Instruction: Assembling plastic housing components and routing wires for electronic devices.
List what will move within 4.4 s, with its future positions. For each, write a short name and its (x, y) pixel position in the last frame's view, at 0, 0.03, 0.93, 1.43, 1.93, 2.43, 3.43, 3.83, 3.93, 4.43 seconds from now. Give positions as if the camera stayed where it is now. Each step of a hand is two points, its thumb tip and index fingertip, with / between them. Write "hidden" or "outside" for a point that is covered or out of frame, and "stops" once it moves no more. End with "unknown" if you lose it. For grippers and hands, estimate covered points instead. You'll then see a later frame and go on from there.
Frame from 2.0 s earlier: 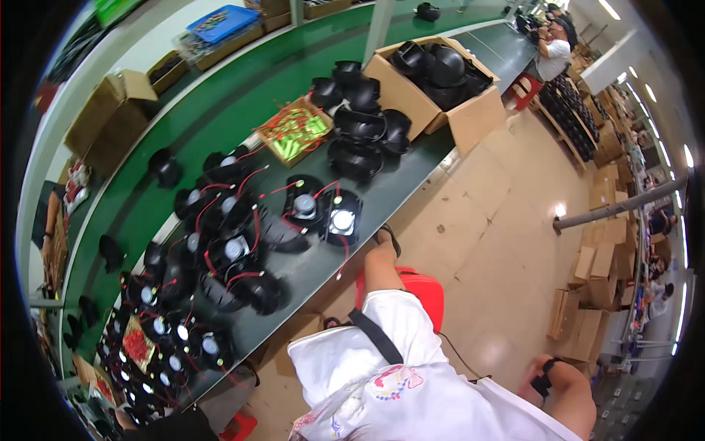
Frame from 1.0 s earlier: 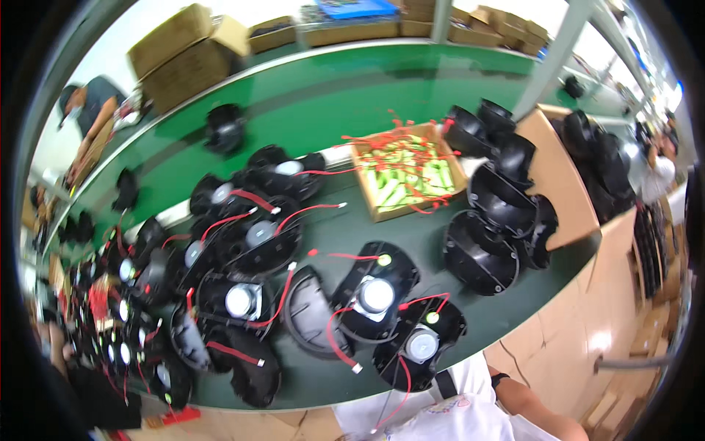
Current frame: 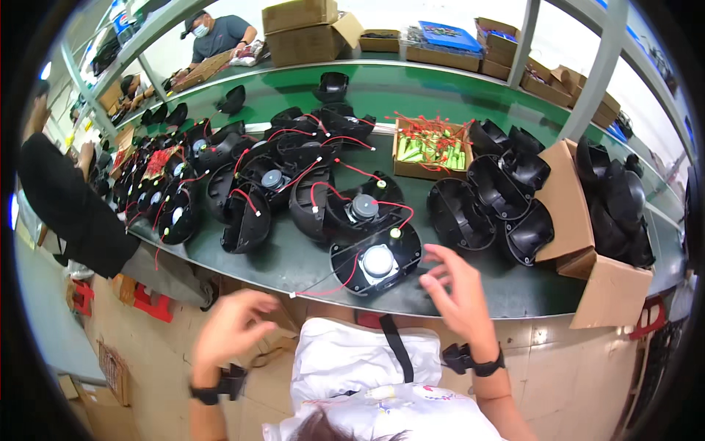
black housing half with speaker, battery and wires: (376, 257) (376, 257) (395, 288) (359, 276) (364, 265) (366, 270) (368, 278) (354, 275) (357, 271) (299, 276)
left hand: (248, 312)/(246, 289) (275, 310)/(275, 289) (401, 335)/(404, 295) (370, 325)/(368, 289) (369, 305)/(373, 295) (365, 295)/(375, 292) (366, 298)/(389, 279) (340, 287)/(365, 272) (344, 285)/(369, 271) (294, 298)/(316, 281)
right hand: (430, 278)/(435, 248) (420, 275)/(429, 243) (423, 329)/(417, 315) (400, 314)/(402, 304) (366, 326)/(365, 282) (410, 291)/(409, 276) (395, 283)/(391, 253) (375, 282)/(375, 249) (379, 281)/(379, 249) (360, 93)/(361, 73)

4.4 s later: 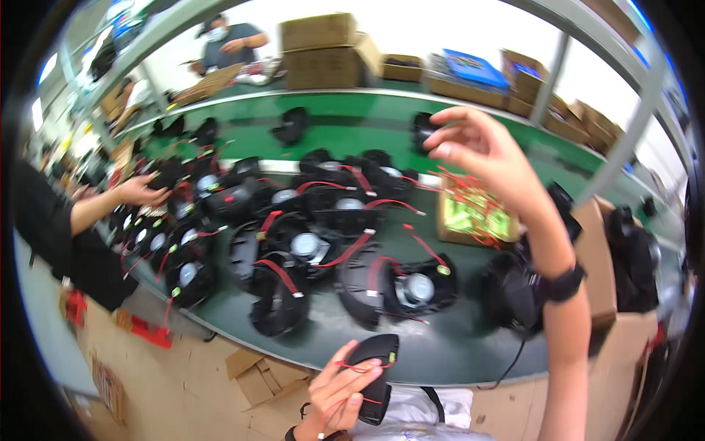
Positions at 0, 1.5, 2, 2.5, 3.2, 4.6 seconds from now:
black housing half with speaker, battery and wires: (373, 375) (421, 357) (421, 367) (403, 361) (415, 360) (408, 360)
empty black housing half: (426, 131) (446, 360) (449, 373) (455, 367) (459, 359) (452, 379)
left hand: (361, 389)/(380, 366) (415, 361)/(432, 340) (420, 366)/(437, 345) (409, 366)/(427, 349) (417, 374)/(428, 347) (420, 416)/(399, 326)
right hand: (442, 158)/(438, 129) (455, 326)/(459, 307) (462, 349)/(446, 318) (448, 348)/(431, 318) (463, 338)/(436, 316) (463, 372)/(455, 329)

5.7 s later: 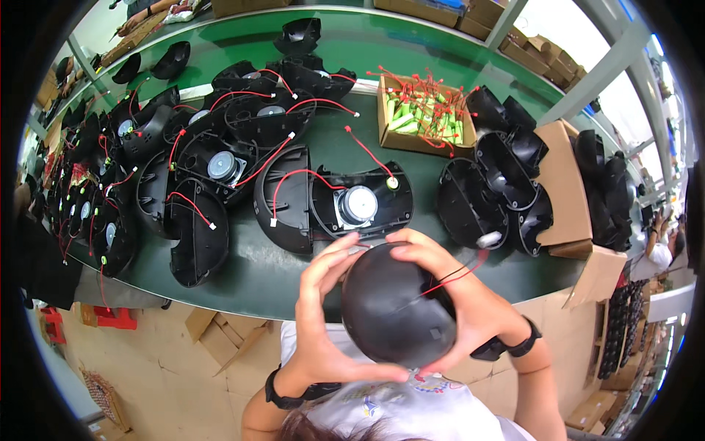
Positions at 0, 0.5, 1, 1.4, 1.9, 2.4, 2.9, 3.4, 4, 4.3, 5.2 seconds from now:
black housing half with speaker, battery and wires: (382, 295) (391, 297) (428, 6) (407, 61) (452, 58) stops
empty black housing half: (421, 318) (421, 333) (457, 31) (425, 69) (467, 62) stops
empty black housing half: (298, 36) (298, 36) (298, 36) (298, 36) (324, 30) (261, 27) (276, 17) (552, 171) (517, 126) stops
empty black housing half: (171, 61) (171, 61) (171, 61) (171, 61) (171, 61) (171, 61) (208, 4) (522, 146) (510, 154) stops
black housing half with speaker, battery and wires: (115, 239) (115, 239) (115, 239) (115, 239) (115, 239) (115, 239) (115, 239) (115, 239) (115, 239) (115, 239) (127, 294)
left hand: (408, 374)/(353, 250) (406, 391)/(374, 259) (286, 296)/(276, 305) (280, 298)/(267, 309) (288, 297)/(273, 307) (301, 312)/(290, 315) (291, 305)/(279, 309) (282, 296)/(271, 302) (294, 300)/(281, 308) (204, 312)/(194, 314) (100, 301)/(96, 290)
right hand: (425, 368)/(394, 253) (436, 400)/(421, 245) (415, 7)/outside (389, 58)/(414, 25) (324, 37)/(329, 19) (249, 42)/(229, 35) (239, 27)/(236, 13) (565, 193)/(548, 171) (396, 77)/outside (252, 273)/(216, 225) (355, 338)/(346, 324)

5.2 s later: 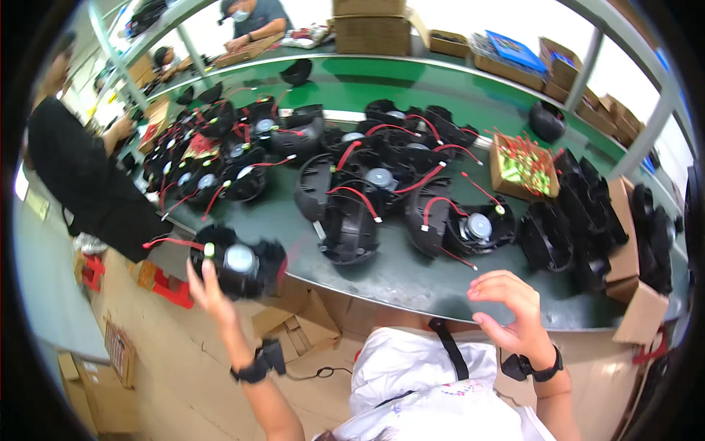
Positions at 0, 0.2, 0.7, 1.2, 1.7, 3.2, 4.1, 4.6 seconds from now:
black housing half with speaker, battery and wires: (239, 265) (382, 345) (502, 299) (503, 294) (509, 276) (511, 290) (520, 287) (513, 292)
left hand: (206, 261)/(197, 252) (365, 323)/(351, 291) (486, 326)/(492, 298) (481, 338)/(489, 320) (484, 336)/(490, 316) (486, 320)/(494, 313) (489, 327)/(491, 322) (491, 318)/(494, 308)
right hand: (472, 320)/(473, 303) (456, 351)/(458, 325) (493, 327)/(488, 312) (512, 342)/(512, 329) (520, 325)/(521, 316) (512, 322)/(516, 309) (510, 323)/(513, 303) (504, 312)/(505, 286)

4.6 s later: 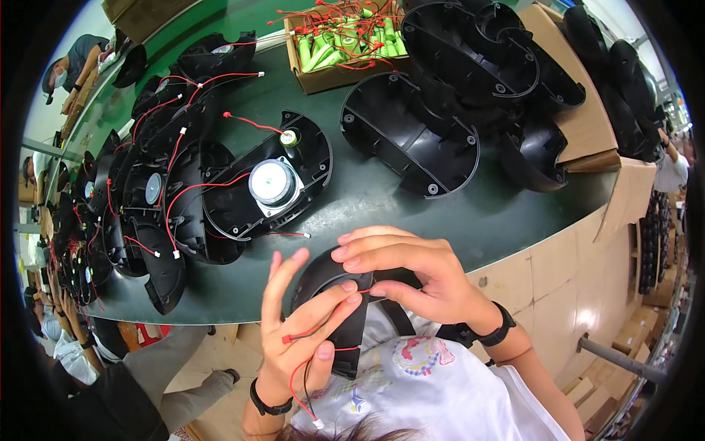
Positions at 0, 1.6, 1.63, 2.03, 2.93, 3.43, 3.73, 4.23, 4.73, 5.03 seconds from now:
empty black housing half: (498, 24) (396, 292) (397, 293) (394, 305) (380, 296) (394, 306) (394, 298) (350, 345) outside outside
black housing half with speaker, battery and wires: (334, 309) (338, 290) (339, 291) (335, 289) (332, 297) (351, 303) (345, 294) (312, 334) outside outside
left hand: (331, 337)/(354, 294) (326, 316)/(345, 273) (326, 315)/(345, 271) (320, 318)/(337, 275) (314, 330)/(332, 287) (333, 362)/(330, 299) (388, 365)/(273, 268) (349, 417)/(223, 293) (224, 331)/(223, 322) (232, 319)/(236, 323)
right hand: (372, 296)/(347, 267) (384, 276)/(320, 226) (387, 273)/(321, 225) (372, 308)/(350, 217) (359, 274)/(319, 224) (375, 269)/(322, 244) (385, 259)/(338, 220) (390, 393)/(261, 296) outside (255, 9)/outside

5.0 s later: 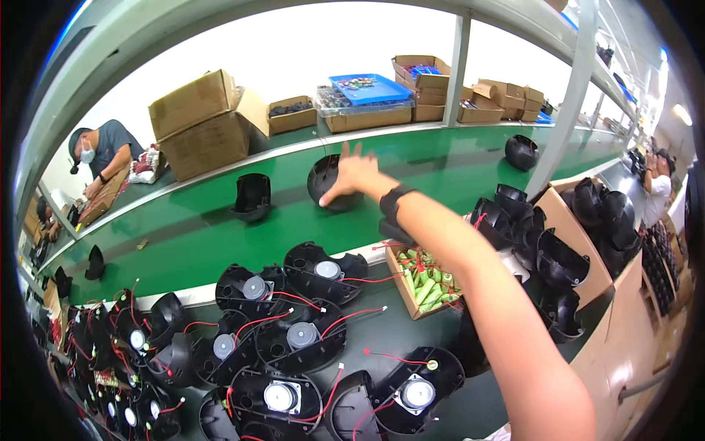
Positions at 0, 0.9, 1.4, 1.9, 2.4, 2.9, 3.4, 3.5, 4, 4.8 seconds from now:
empty black housing half: (342, 184) (399, 202) stops
black housing half with speaker, battery and wires: (326, 182) (377, 198) stops
black housing half with speaker, battery and wires: (418, 390) (418, 390) (418, 390) (418, 390) (411, 380) (491, 404) (459, 431) (453, 432) (467, 439) (462, 414)
empty black housing half: (252, 197) (312, 179) (533, 269) (521, 272) stops
left hand: outside outside outside outside outside outside outside outside outside/(421, 407) outside/(470, 410)
right hand: (328, 200)/(349, 144) (314, 156)/(320, 151) (549, 299)/(545, 287) (465, 415)/(453, 410) (444, 395)/(438, 395) (508, 420)/(501, 402) (490, 431)/(478, 419) (490, 440)/(473, 433) (490, 440)/(485, 429) (512, 415)/(516, 404)

